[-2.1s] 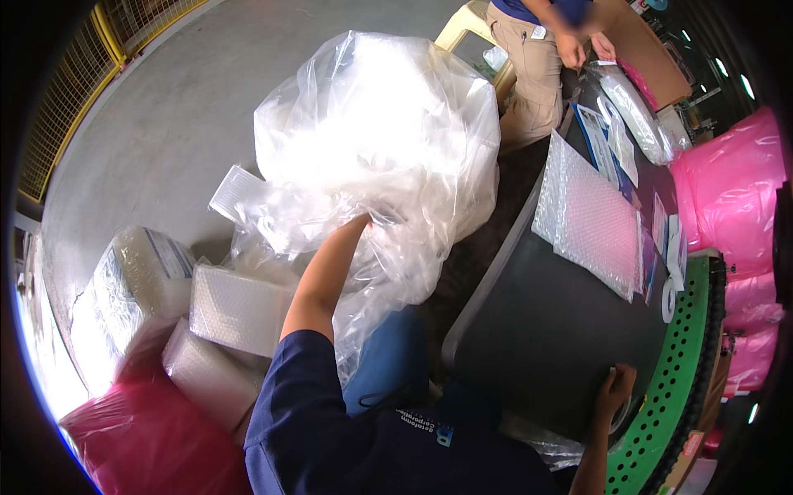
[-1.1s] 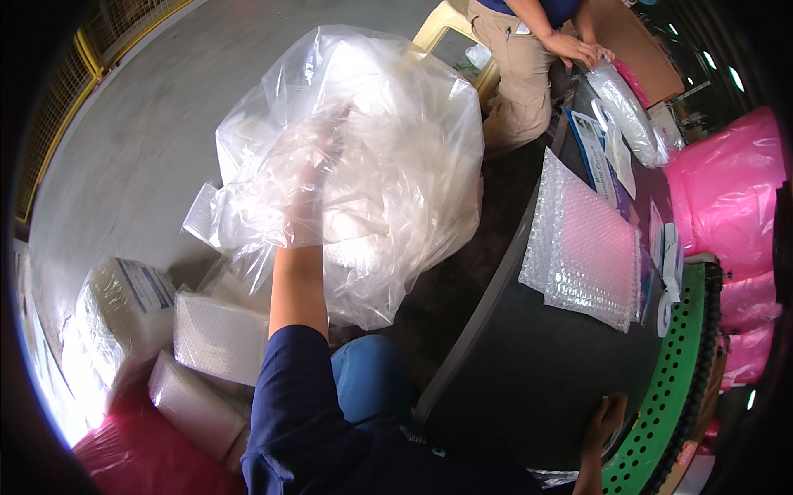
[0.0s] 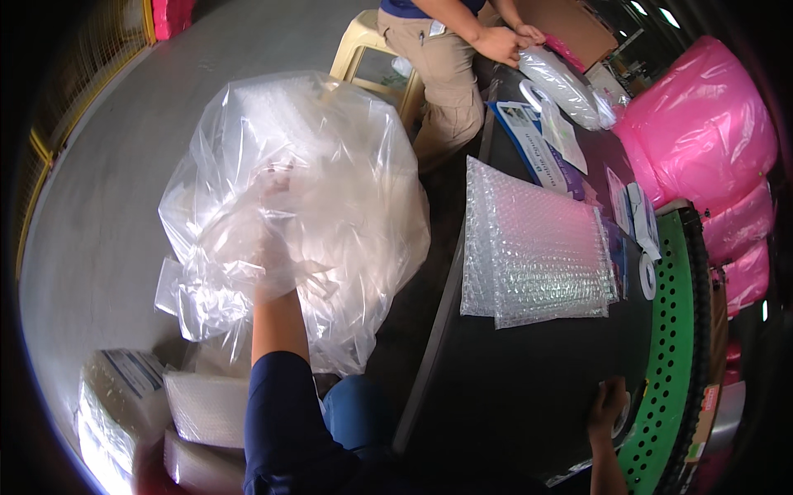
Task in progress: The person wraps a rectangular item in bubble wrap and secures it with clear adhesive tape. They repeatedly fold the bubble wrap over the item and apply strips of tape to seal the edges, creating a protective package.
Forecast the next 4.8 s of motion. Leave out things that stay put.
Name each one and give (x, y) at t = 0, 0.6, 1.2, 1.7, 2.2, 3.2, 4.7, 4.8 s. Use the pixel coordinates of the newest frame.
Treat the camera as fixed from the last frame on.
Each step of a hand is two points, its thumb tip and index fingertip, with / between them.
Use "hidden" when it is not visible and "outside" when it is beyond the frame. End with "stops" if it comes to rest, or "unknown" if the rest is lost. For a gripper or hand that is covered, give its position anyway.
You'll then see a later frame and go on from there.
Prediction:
large clear plastic bag: (297, 217) (300, 229) (267, 295) (203, 352) (234, 344) (247, 399) outside outside
white tape roll: (618, 415) (618, 415) (618, 415) (618, 415) (618, 415) (618, 415) (624, 435) (618, 457)
stack of bubble wrap pouches: hidden hidden hidden hidden hidden hidden (586, 372) (551, 374)
left hand: (294, 254)/(281, 236) (263, 244)/(242, 213) (273, 343)/(270, 320) (112, 258)/(120, 227) (188, 321)/(194, 301) (250, 421)/(235, 389) (584, 396)/(614, 357) (514, 388)/(564, 386)
right hand: (606, 386)/(606, 387) (599, 387)/(601, 386) (594, 362)/(595, 354) (589, 353)/(592, 344) (589, 360)/(583, 347) (358, 362)/(342, 346) (635, 434)/(640, 427) (628, 457)/(633, 450)

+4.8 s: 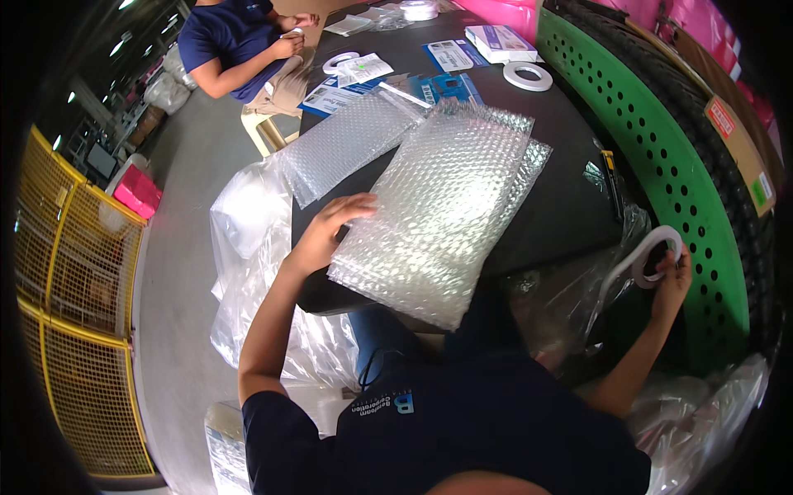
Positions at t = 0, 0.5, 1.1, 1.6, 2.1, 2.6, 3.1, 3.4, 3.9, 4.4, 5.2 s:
white tape roll: (657, 257) (598, 201) (579, 197) (546, 148) (558, 201) (530, 337) (546, 340) (549, 336) stops
stack of bubble wrap pouches: (436, 210) (432, 211) (397, 220) (382, 262) stops
left hand: (346, 230)/(373, 206) (358, 262)/(297, 245) (339, 252)/(279, 216) (325, 268)/(301, 226) (422, 196)/(430, 182) (423, 141)/(423, 138) (436, 156)/(434, 145) (431, 155)/(421, 133) (431, 156)/(418, 135) (431, 158)/(417, 136) (481, 243)/(435, 171)
right hand: (667, 249)/(670, 239) (601, 175)/(591, 160) (593, 178)/(583, 168) (584, 166)/(571, 151) (588, 234)/(591, 204) (525, 364)/(529, 320) (535, 379)/(525, 336) (538, 372)/(529, 327) (541, 368)/(534, 322) (538, 362)/(532, 318) (539, 340)/(535, 306)

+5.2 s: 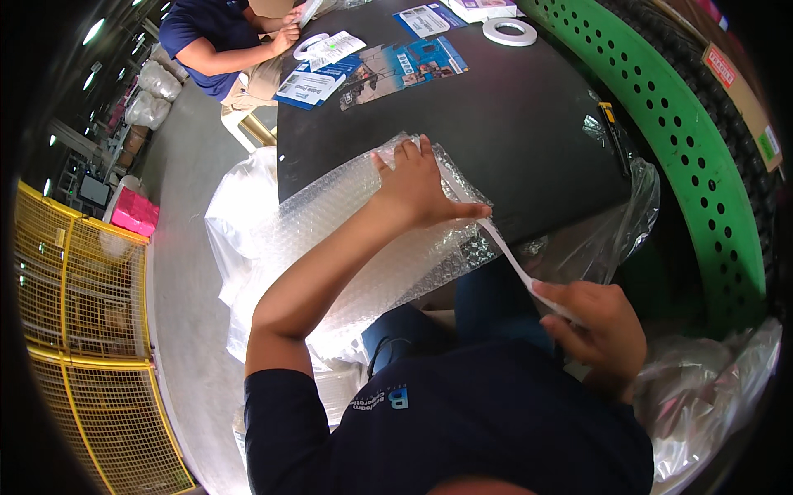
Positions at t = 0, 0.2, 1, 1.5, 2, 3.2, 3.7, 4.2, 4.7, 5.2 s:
white tape roll: (564, 307) (559, 182) (538, 160) (538, 160) (538, 160) (538, 160) (548, 174) (543, 190) (520, 208) (519, 202)
bubble wrap pouch: (365, 235) (347, 234) (345, 228) (348, 222) (347, 224) (321, 125) stops
left hand: (478, 214)/(419, 142) (442, 159)/(399, 96) (441, 160)/(440, 155) (439, 158)/(440, 157) (417, 216)/(402, 170) (467, 126)/(471, 132) (465, 126)/(469, 108) (372, 109)/(374, 101) (364, 115)/(369, 114) (365, 121)/(372, 102)
right hand: (550, 317)/(543, 281) (557, 170)/(542, 153) (457, 157)/(459, 156) (462, 157)/(466, 155) (484, 114)/(485, 118) (465, 137)/(470, 122) (540, 147)/(530, 124) (533, 194)/(520, 164) (512, 204)/(498, 182) (515, 197)/(499, 175)

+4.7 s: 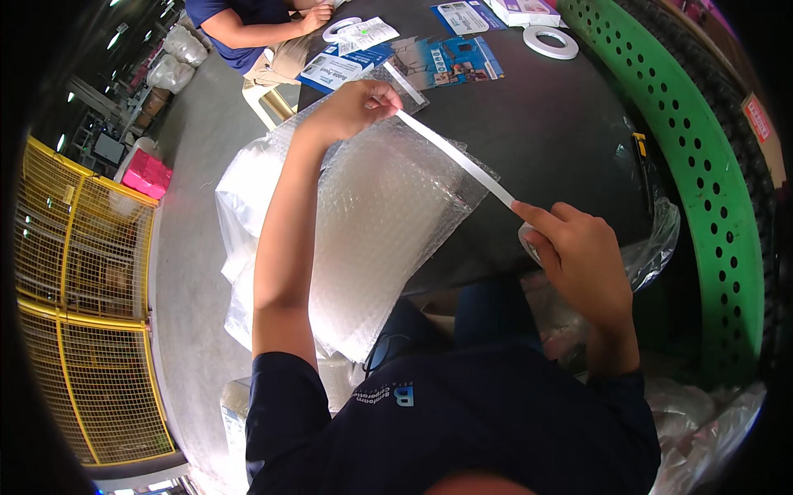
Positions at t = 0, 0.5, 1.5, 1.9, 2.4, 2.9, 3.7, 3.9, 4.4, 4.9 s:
white tape roll: (540, 241) (541, 236) (545, 235) (549, 238) (570, 218) (558, 210) stops
bubble wrap pouch: (375, 229) (375, 229) (375, 229) (378, 235) (383, 241) (379, 241) (390, 243) (390, 243) (380, 243) (351, 124)
left hand: (390, 111)/(396, 110) (391, 117)/(401, 97) (395, 122)/(401, 100) (468, 165)/(426, 164) (490, 186)/(488, 153) (480, 185)/(483, 179) (495, 182)/(480, 181) (496, 181)/(484, 180) (486, 189)/(467, 147) (332, 204)/(339, 146)
right hand: (532, 233)/(522, 207) (537, 226)/(524, 200) (537, 226)/(526, 200) (538, 229)/(530, 208) (549, 195)/(542, 182) (497, 191)/(492, 189) (504, 184)/(501, 179) (502, 179)/(502, 179) (537, 141)/(528, 147) (531, 145)/(521, 153)

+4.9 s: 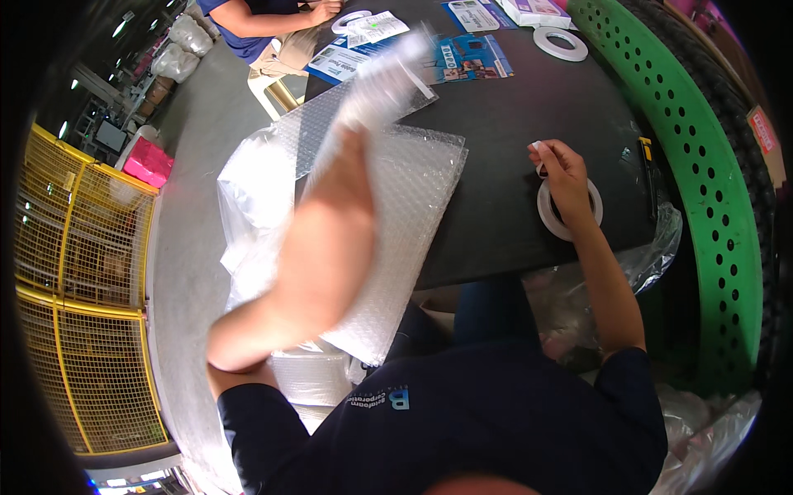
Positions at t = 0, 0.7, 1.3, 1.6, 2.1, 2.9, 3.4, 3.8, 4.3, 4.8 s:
white tape roll: (570, 208) (571, 206) (577, 226) (576, 242) (611, 277) (588, 235) (585, 234) (587, 236) (583, 238) (578, 238)
bubble wrap pouch: (394, 229) (394, 229) (394, 229) (394, 229) (394, 229) (394, 229) (394, 229) (394, 229) (409, 231) (402, 245)
left hand: (342, 191)/(352, 133) (424, 110)/(426, 100) (530, 184)/(534, 176) (559, 214)/(559, 206) (497, 208)/(523, 193) (422, 102)/(420, 94) (422, 108)/(409, 86) (426, 110)/(413, 86) (435, 123)/(418, 102) (507, 182)/(438, 149)
right hand: (540, 144)/(530, 151) (531, 152)/(522, 149) (576, 187)/(562, 145) (587, 216)/(579, 197) (620, 267)/(623, 247) (578, 220)/(566, 191) (577, 220)/(564, 197) (578, 223)/(565, 199) (575, 223)/(564, 200) (572, 229)/(562, 211)

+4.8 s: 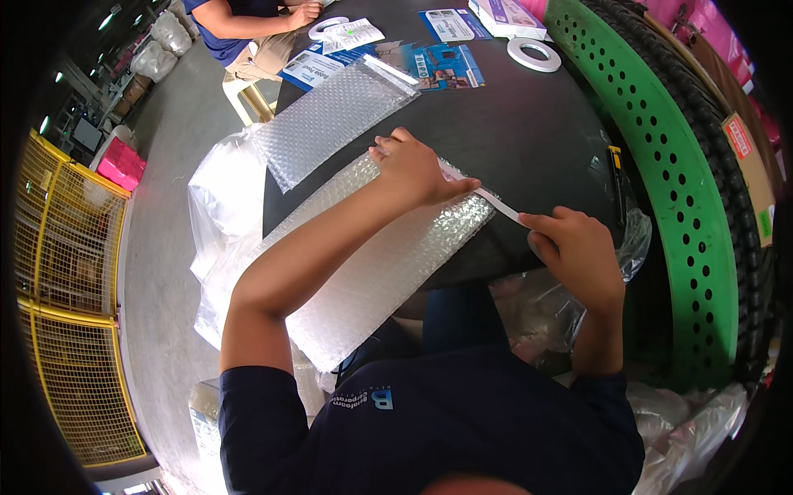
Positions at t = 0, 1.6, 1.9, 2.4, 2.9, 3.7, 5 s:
white tape roll: (545, 245) (560, 213) (560, 212) (560, 212) (560, 212) (560, 213) (517, 254)
bubble wrap pouch: (369, 254) (385, 250) (380, 247) (382, 246) (383, 233) (338, 105) (338, 105)
left hand: (474, 192)/(406, 158) (454, 212)/(411, 141) (395, 248)/(336, 170) (395, 248)/(345, 167) (394, 237)/(347, 143) (440, 119)/(439, 94) (399, 132)/(409, 117)
right hand: (539, 236)/(529, 219) (526, 175)/(519, 176) (519, 186)/(511, 174) (514, 200)/(505, 186) (510, 206)/(500, 185) (528, 192)/(533, 165) (514, 243)/(507, 215)

